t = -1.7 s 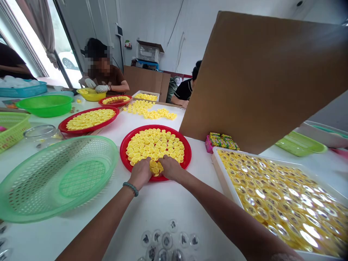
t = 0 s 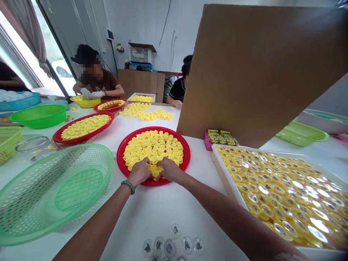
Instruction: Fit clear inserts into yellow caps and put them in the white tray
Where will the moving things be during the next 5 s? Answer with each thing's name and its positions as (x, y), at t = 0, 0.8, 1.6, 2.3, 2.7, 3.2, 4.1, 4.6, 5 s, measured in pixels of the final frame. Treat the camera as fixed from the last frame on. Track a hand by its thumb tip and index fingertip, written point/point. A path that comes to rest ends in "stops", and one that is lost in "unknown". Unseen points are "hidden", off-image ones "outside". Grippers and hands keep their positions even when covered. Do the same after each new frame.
bunch of yellow caps: (155, 171) (194, 205) (192, 192) stops
yellow cap: hidden hidden (181, 206) (180, 213) (183, 212) (185, 217) stops
clear printed insert: hidden hidden hidden hidden (234, 250) (192, 210) (184, 207) (183, 206) (186, 209)
left hand: (153, 176)/(150, 165) (188, 205)/(186, 193) (182, 212)/(182, 201) (180, 212)/(179, 200) (183, 213)/(184, 205) (190, 208)/(190, 203) (185, 205)/(186, 206) (182, 207)/(183, 204) (186, 205)/(183, 196)
right hand: (158, 179)/(156, 166) (201, 209)/(193, 196) (199, 229)/(193, 221) (229, 252)/(221, 247) outside (194, 212)/(194, 217) (184, 215)/(182, 200) (188, 211)/(182, 204) (185, 216)/(183, 200)

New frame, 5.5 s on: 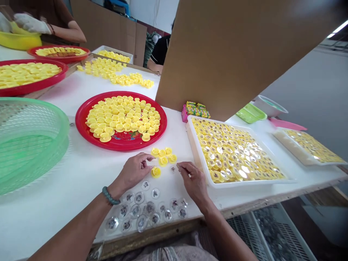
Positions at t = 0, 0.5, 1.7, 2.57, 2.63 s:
left hand: (155, 167)/(156, 160) (162, 176)/(158, 170) (159, 170)/(158, 168) (153, 170)/(159, 169) (153, 170)/(159, 169)
right hand: (181, 168)/(177, 168) (172, 174)/(169, 173) (162, 175)/(163, 169) (161, 177)/(158, 174) (161, 177)/(158, 175)

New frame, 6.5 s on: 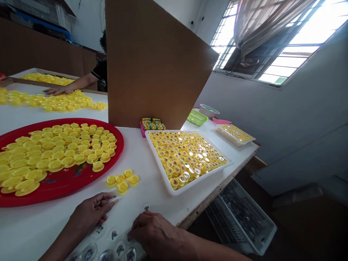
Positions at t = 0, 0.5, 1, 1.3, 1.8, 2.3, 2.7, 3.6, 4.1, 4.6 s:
yellow cap: (123, 188) (123, 188) (123, 188) (123, 188) (123, 188) (123, 188) (123, 188) (123, 188) (122, 193) (125, 196)
clear printed insert: hidden (113, 241) (119, 200) (116, 201) (116, 200) (121, 196) (123, 198) (129, 196) (129, 202) (129, 196)
left hand: (116, 200)/(113, 197) (115, 200)/(114, 198) (119, 199)/(119, 198) (116, 197)/(118, 197) (117, 194)/(122, 198) (122, 197)/(122, 199) (122, 195)/(128, 200) (119, 189)/(118, 185) (118, 199)/(119, 187) (122, 200)/(126, 193)
right hand: (140, 243)/(131, 244) (121, 244)/(113, 249) (119, 196)/(119, 197) (119, 200)/(116, 193) (121, 197)/(117, 199) (126, 192)/(125, 187) (120, 203)/(121, 192) (128, 201)/(129, 196) (132, 206)/(126, 199) (132, 199)/(129, 192)

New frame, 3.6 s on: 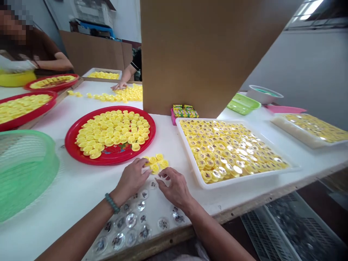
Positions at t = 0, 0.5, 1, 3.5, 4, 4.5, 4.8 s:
yellow cap: (155, 168) (153, 173) (156, 176) (265, 160) (255, 163) hidden hidden
clear printed insert: (159, 177) (159, 182) (159, 177) (269, 159) (258, 163) hidden hidden
left hand: (151, 169)/(150, 165) (150, 177)/(151, 168) (153, 179)/(157, 174) unknown
right hand: (158, 181)/(159, 177) (161, 186)/(157, 179) (161, 180)/(159, 173) (264, 163)/(263, 158) (261, 168)/(254, 163) (255, 162)/(246, 156) (191, 207)/(183, 199)

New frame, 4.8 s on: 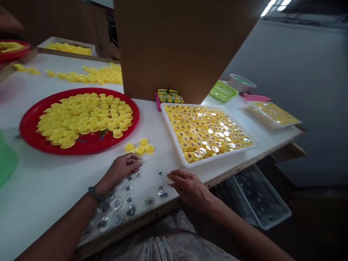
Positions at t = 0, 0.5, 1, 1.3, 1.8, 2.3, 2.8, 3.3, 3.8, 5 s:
yellow cap: (130, 148) (130, 148) (130, 148) (130, 148) (131, 149) (126, 157) (139, 165) (141, 167) (141, 168) (202, 137)
clear printed insert: hidden hidden (142, 161) (140, 163) (140, 161) (140, 165) (137, 166) (137, 167) (137, 168) (208, 134)
left hand: (143, 162)/(140, 160) (141, 161)/(140, 160) (141, 159)/(141, 162) (141, 159)/(139, 163) (130, 150)/(136, 141) (125, 159)/(132, 149) (135, 170)/(138, 157) (136, 171)/(139, 155) (137, 171)/(140, 155) unknown
right hand: (174, 184)/(166, 178) (158, 173)/(153, 175) (145, 162)/(144, 163) (143, 165)/(138, 160) (140, 166)/(137, 157) (141, 170)/(136, 163) (142, 169)/(134, 162) (141, 169)/(135, 169) (139, 171)/(135, 169) (210, 137)/(207, 131)

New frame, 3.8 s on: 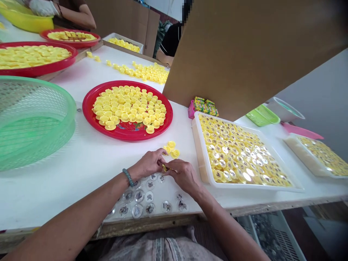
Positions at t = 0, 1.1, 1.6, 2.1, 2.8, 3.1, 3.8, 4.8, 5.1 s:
yellow cap: (164, 168) (239, 159) (262, 166) hidden hidden hidden hidden hidden hidden
yellow cap: (175, 153) (175, 153) (175, 153) (175, 153) (175, 152) (166, 162) stops
clear printed insert: (165, 168) (253, 160) (268, 166) hidden hidden hidden hidden hidden hidden
clear printed insert: hidden hidden hidden hidden hidden hidden (171, 183) (162, 174) (163, 180)
right hand: (165, 171)/(162, 168) (255, 164)/(252, 156) (264, 171)/(264, 170) (238, 172)/(231, 164) (180, 158)/(178, 150) (176, 164)/(172, 156) (173, 186)/(167, 180) (165, 175)/(165, 175) (167, 182)/(165, 173)

